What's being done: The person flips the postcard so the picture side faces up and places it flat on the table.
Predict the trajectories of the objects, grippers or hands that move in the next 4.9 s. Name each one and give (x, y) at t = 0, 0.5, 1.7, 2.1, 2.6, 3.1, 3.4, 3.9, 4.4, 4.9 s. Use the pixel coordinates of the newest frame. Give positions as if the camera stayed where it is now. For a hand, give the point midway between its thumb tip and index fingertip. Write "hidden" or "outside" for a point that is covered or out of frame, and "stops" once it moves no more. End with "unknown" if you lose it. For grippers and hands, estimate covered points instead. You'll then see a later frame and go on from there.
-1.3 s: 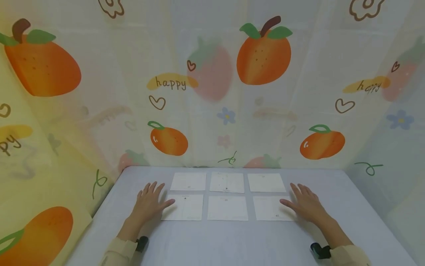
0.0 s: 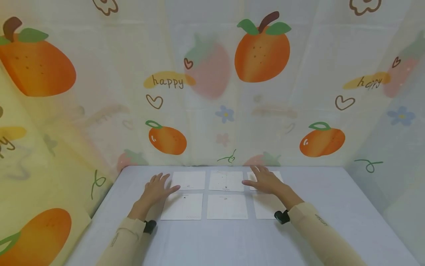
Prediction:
right hand: (243, 173) (229, 171) (206, 166) (201, 171) (200, 175) (200, 177) (202, 178) (202, 178) (202, 175) (203, 174)

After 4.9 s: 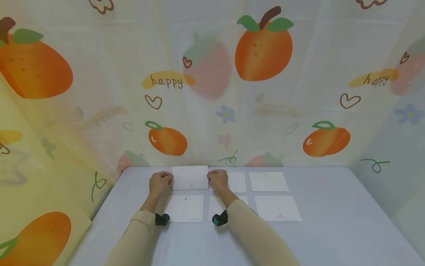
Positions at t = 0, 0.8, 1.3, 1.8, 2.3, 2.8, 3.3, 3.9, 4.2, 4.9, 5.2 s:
left hand: (167, 176) (168, 173) (165, 172) (167, 174) (169, 176) (170, 180) (169, 182) (168, 183) (170, 180) (185, 180) (192, 180)
right hand: (204, 175) (204, 172) (204, 170) (205, 172) (204, 175) (204, 179) (202, 183) (204, 183) (205, 181) (221, 175) (229, 175)

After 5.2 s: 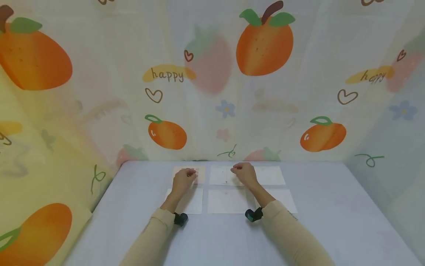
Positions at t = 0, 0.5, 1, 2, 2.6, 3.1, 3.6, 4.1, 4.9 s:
dark blue postcard with white back: (226, 175) (226, 175) (226, 175) (226, 175) (227, 177) (227, 174) (228, 172) (227, 168) (229, 167)
left hand: (192, 174) (202, 174) (203, 176) (207, 176) (206, 176) (206, 171) (206, 169) stops
right hand: (228, 169) (236, 171) (237, 175) (240, 175) (241, 176) (241, 173) (242, 170) (243, 165) (244, 162)

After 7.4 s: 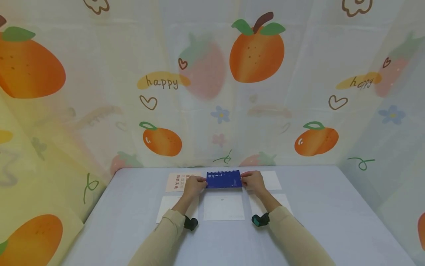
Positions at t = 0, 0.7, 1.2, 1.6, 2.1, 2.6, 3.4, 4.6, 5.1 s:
left hand: (203, 181) (202, 184) (211, 181) (224, 182) (236, 183) (242, 183) (240, 186) (241, 180) (240, 176)
right hand: (237, 178) (237, 180) (246, 177) (257, 175) (269, 179) (273, 180) (275, 181) (276, 177) (275, 173)

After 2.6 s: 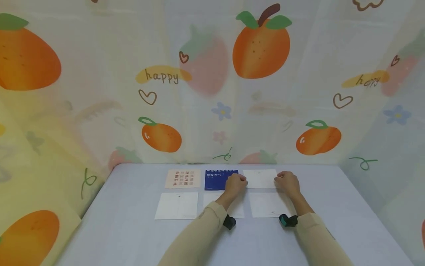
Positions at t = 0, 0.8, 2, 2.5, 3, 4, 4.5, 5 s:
white postcard with black characters: (261, 179) (261, 180) (262, 176) (262, 174) (262, 172) (261, 170) (261, 173) (262, 175)
left hand: (242, 181) (240, 185) (241, 178) (240, 174) stops
right hand: (273, 178) (275, 180) (276, 175) (276, 172) (276, 170) (276, 168) (275, 169) (275, 171)

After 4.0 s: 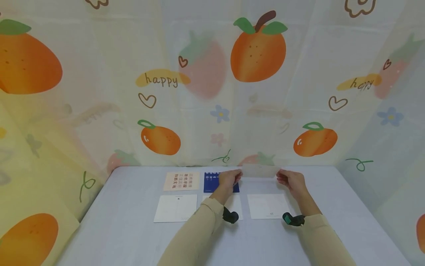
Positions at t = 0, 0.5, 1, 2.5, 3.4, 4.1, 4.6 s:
white postcard with black characters: (260, 171) (259, 174) (260, 176) (259, 182) stops
left hand: (237, 171) (237, 172) (237, 173) (238, 187) (226, 184) (200, 191) (176, 194)
right hand: (274, 169) (273, 171) (273, 173) (273, 183) (257, 185) (227, 195) (204, 197)

